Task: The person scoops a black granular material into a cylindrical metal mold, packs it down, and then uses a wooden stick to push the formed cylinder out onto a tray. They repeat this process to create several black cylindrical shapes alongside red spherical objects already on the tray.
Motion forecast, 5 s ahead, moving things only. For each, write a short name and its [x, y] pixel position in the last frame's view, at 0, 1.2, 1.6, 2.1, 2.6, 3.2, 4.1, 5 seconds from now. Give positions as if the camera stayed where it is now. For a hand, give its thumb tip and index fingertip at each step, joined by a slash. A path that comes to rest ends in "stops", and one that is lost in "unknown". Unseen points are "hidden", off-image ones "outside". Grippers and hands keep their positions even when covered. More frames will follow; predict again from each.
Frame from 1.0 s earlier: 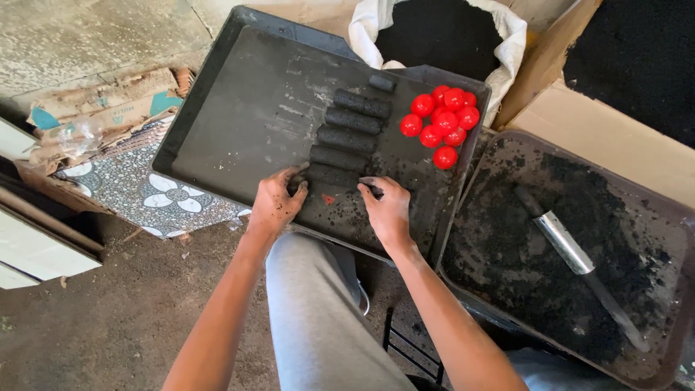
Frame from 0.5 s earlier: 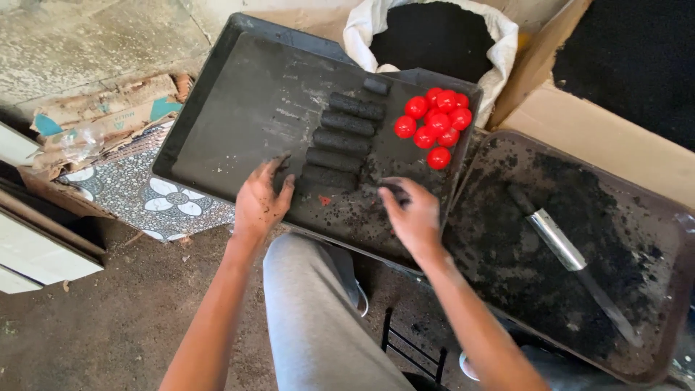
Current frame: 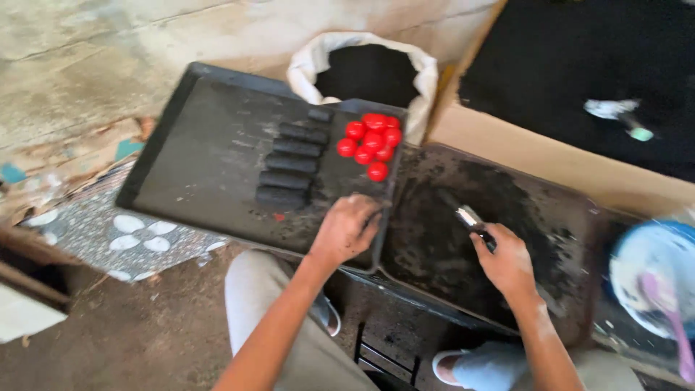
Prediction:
cylindrical metal mold: [474, 223] [472, 229] [429, 190] [466, 223] [454, 249] [481, 267] [477, 252] [480, 252]
dark wooden stick: [492, 243] [485, 248] [499, 258] [526, 226] [502, 212] [521, 230] stops
left hand: [379, 219]/[381, 210] [482, 206]/[471, 217] [430, 167]/[416, 168] [490, 229]/[471, 214] [469, 256]/[465, 240] [485, 272]/[488, 255] [486, 262]/[481, 240] [492, 261]/[486, 246]
right hand: [471, 235]/[479, 232] [497, 268]/[505, 270] [535, 289]/[544, 294] [539, 252]/[553, 257] [475, 206]/[483, 198] [323, 206]/[314, 187] [333, 237]/[322, 224] [342, 236]/[334, 213]

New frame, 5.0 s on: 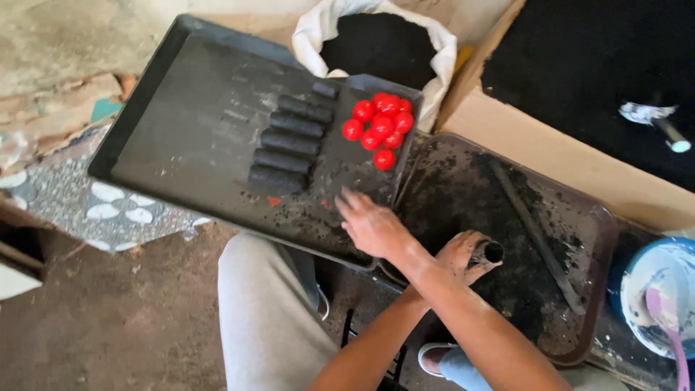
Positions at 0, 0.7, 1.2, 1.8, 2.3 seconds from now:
left hand: [499, 263]/[493, 247] [499, 263]/[491, 240] [496, 245]/[484, 237] [486, 252]/[480, 235] [491, 259]/[483, 235]
right hand: [344, 227]/[336, 201] [324, 234]/[302, 226] [369, 203]/[358, 183] [354, 188]/[341, 162] [364, 261]/[346, 249]

